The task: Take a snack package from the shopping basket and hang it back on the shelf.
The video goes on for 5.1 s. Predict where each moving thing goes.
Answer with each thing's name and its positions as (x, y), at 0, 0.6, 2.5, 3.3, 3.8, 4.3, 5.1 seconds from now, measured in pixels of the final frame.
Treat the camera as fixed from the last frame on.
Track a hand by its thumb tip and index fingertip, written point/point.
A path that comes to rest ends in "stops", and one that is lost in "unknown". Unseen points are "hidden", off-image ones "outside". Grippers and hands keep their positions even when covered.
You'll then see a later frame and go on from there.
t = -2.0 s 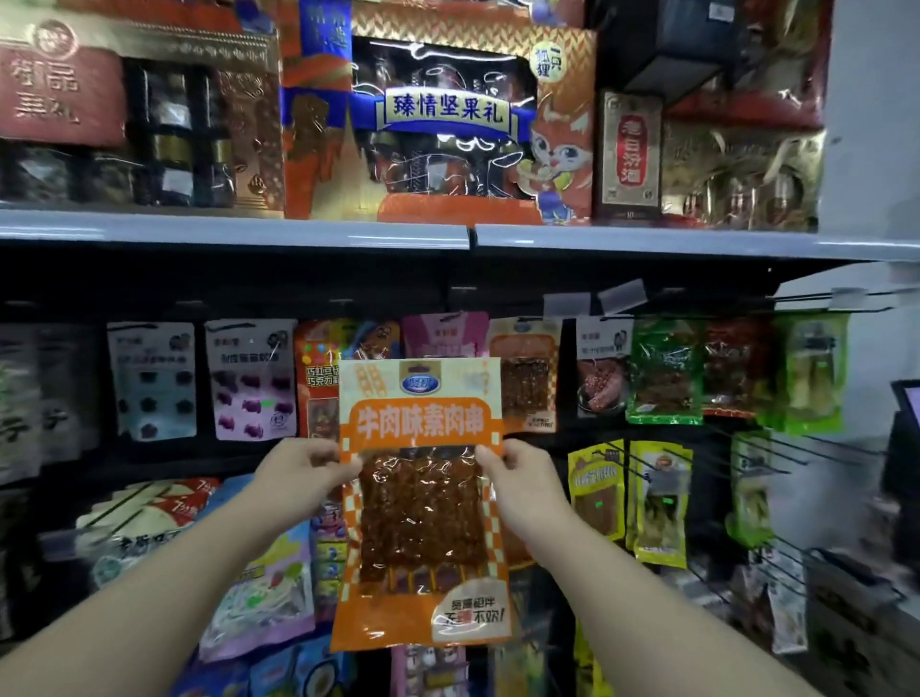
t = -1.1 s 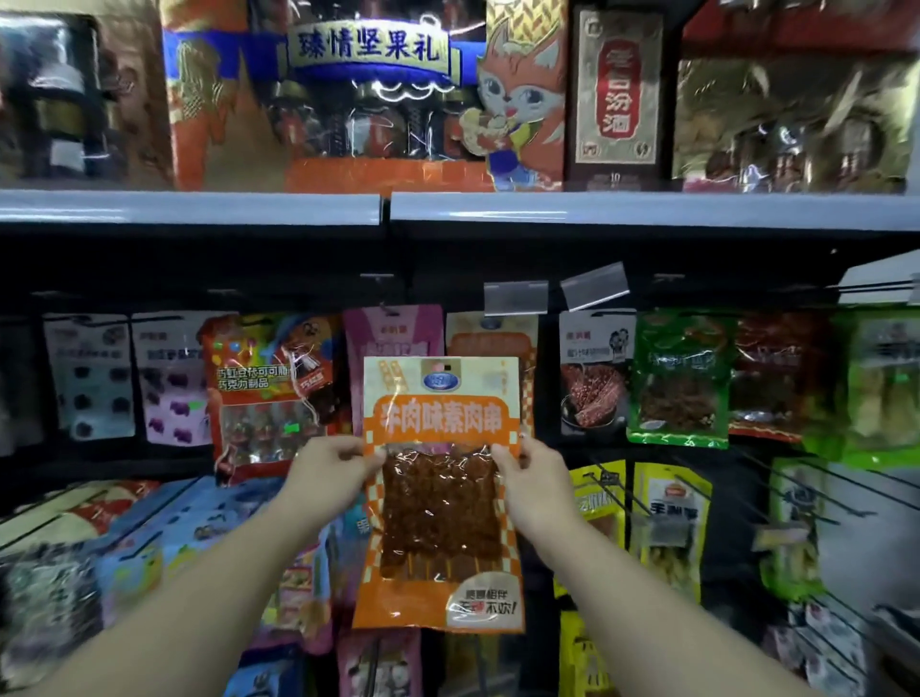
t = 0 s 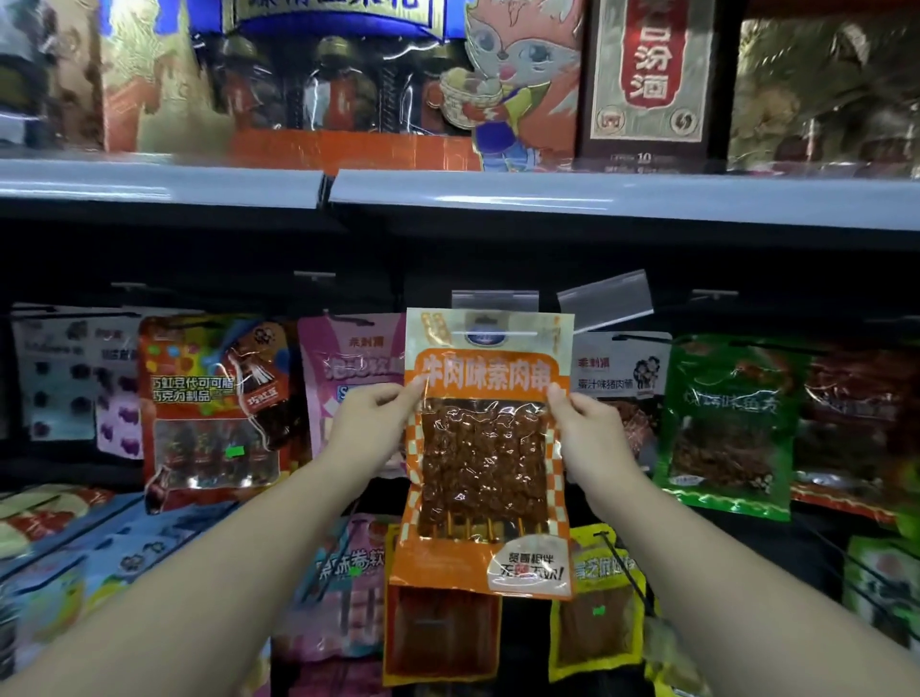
orange vegetarian skewer snack pack: (486, 453) (489, 456) (483, 413) stops
left hand: (427, 370)/(418, 417) (428, 374)/(435, 405) (453, 338)/(443, 363) (325, 421)/(317, 419) (190, 553)/(189, 547) outside outside
right hand: (550, 380)/(535, 419) (549, 384)/(541, 423) (532, 375)/(537, 376) (480, 436)/(496, 419) (400, 590)/(422, 537) outside outside

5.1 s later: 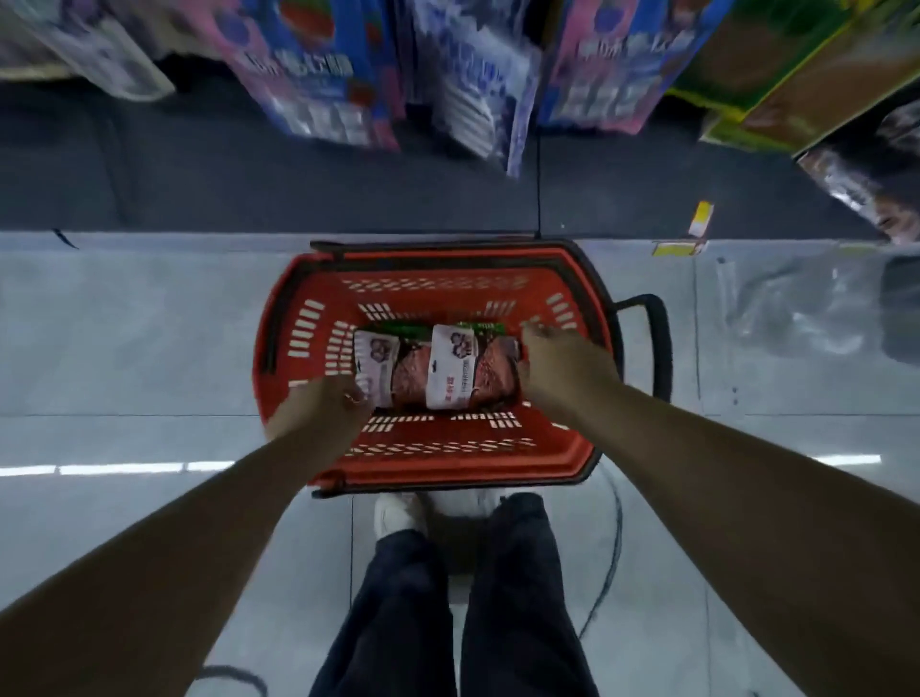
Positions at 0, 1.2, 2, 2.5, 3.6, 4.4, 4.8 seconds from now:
white pork jerky pouch: (471, 368) (456, 347) (414, 266) hidden hidden hidden hidden
left hand: (372, 394)/(368, 409) (436, 362)/(434, 354) (355, 244)/(362, 251) unknown
right hand: (522, 361)/(525, 333) (468, 318)/(472, 314) (453, 242)/(457, 236) unknown

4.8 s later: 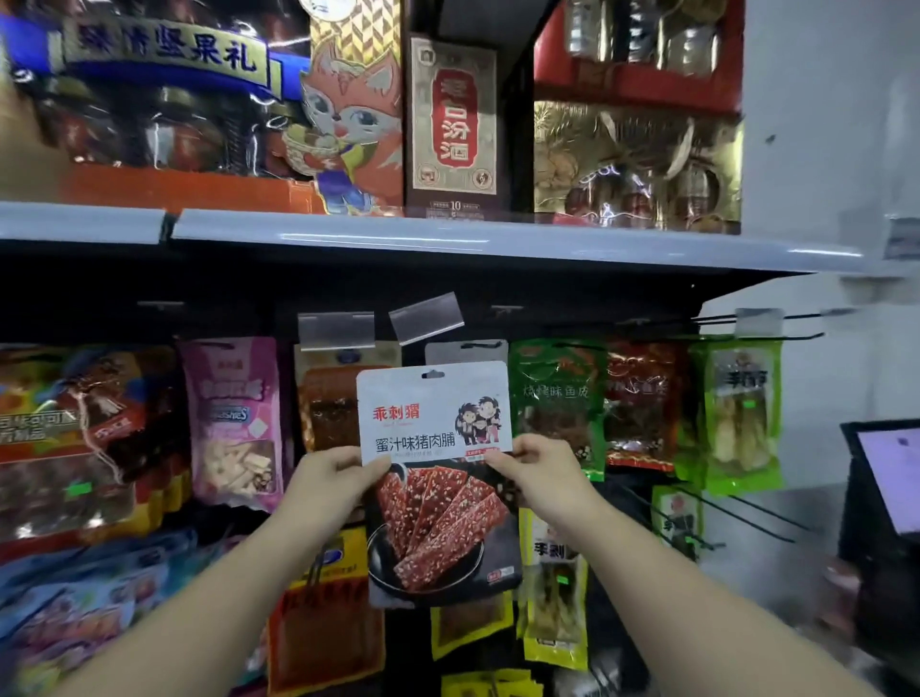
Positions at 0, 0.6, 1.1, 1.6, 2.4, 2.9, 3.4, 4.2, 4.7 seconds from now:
white pork jerky pouch: (438, 484) (489, 435) (491, 439) (472, 430) (462, 411) (479, 409) stops
left hand: (389, 455)/(397, 461) (465, 405)/(470, 404) (460, 394)/(467, 405) (444, 389)/(449, 400) (426, 392)/(424, 401) (294, 494)/(272, 507) outside outside outside
right hand: (483, 454)/(492, 466) (543, 400)/(550, 422) (550, 386)/(543, 415) (523, 380)/(519, 405) (506, 390)/(510, 400) (438, 480)/(444, 465) outside outside outside

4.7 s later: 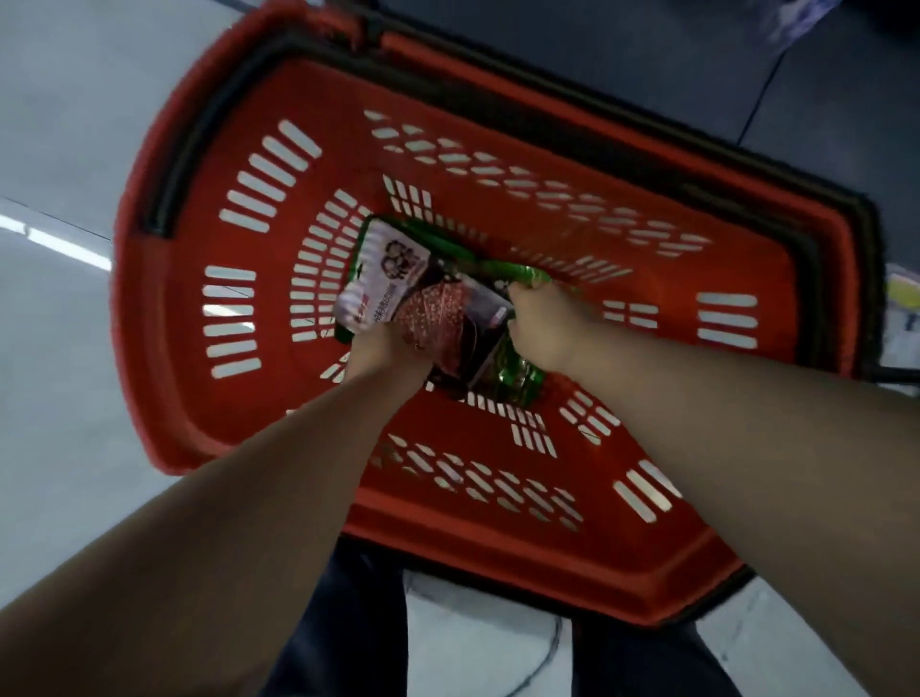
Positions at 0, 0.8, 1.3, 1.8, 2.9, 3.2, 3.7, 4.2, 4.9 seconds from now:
white pork jerky pouch: (423, 306) (453, 295) (548, 279) hidden hidden hidden hidden hidden hidden
left hand: (416, 345)/(412, 362) (416, 300)/(407, 282) (450, 269)/(466, 253) unknown
right hand: (518, 317)/(512, 293) (494, 310)/(507, 295) (594, 290)/(590, 290) unknown

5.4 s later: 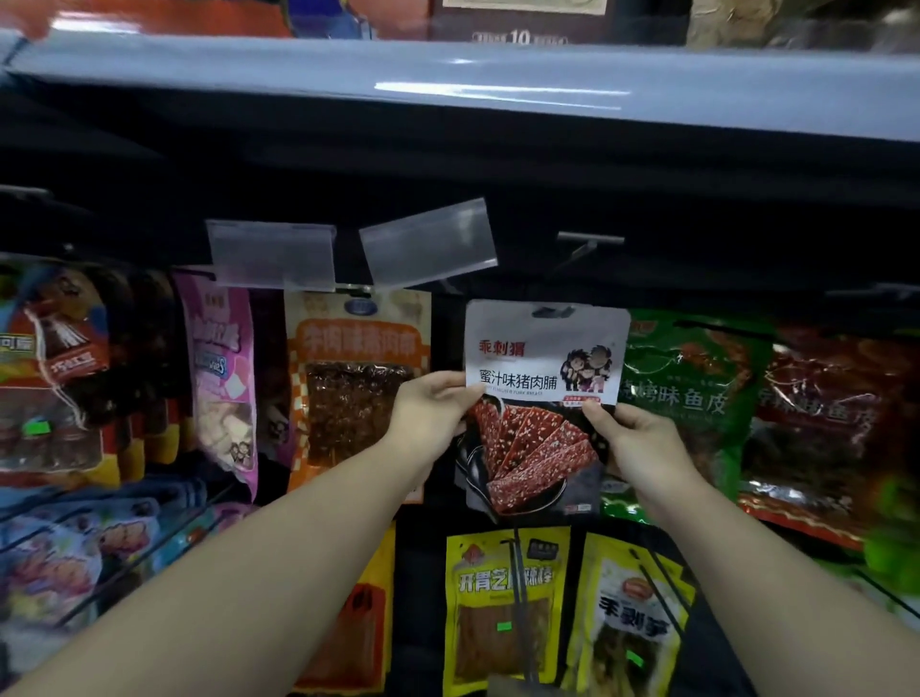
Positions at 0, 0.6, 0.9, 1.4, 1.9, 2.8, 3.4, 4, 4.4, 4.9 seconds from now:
left hand: (481, 387)/(483, 382) (283, 439)/(283, 432) outside outside outside outside outside outside outside outside
right hand: (580, 400)/(580, 409) (585, 453)/(626, 432) (237, 591)/(294, 575) outside outside outside outside outside outside outside

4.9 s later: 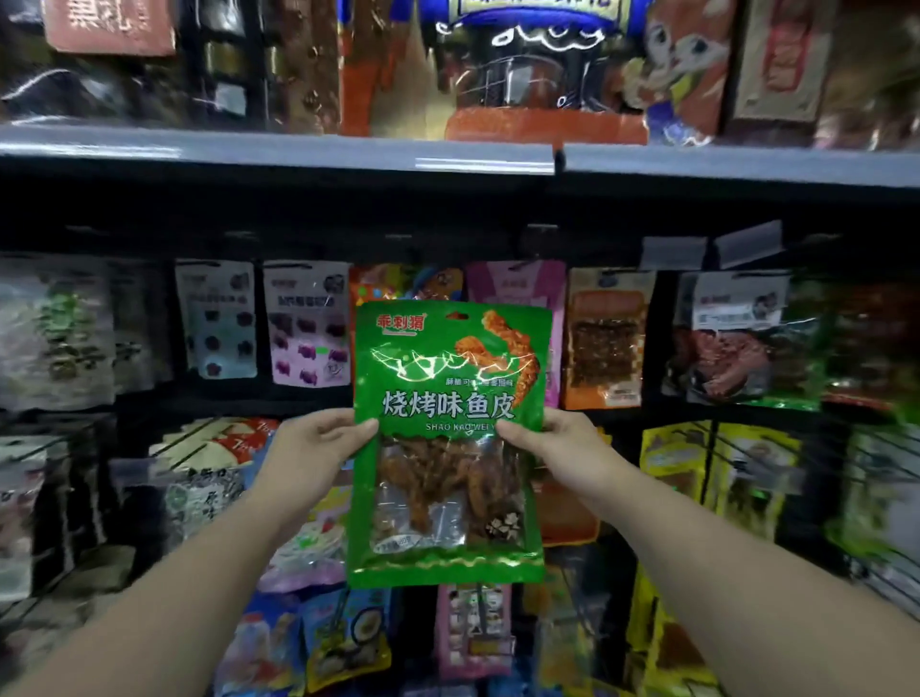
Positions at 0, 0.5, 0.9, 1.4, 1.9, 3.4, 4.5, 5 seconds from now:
green fish skin snack pack: (448, 443) (573, 415) (765, 381) (915, 370) outside (863, 337) (898, 370) hidden
left hand: (375, 424)/(379, 425) (489, 399)/(488, 399) (660, 375)/(659, 380) (815, 356)/(807, 355) (861, 342)/(841, 340) (777, 338)/(753, 331) (545, 503)/(514, 501) outside
right hand: (496, 422)/(494, 430) (605, 401)/(610, 402) (768, 372)/(761, 377) outside outside (855, 341)/(860, 338) (684, 486)/(679, 464) outside

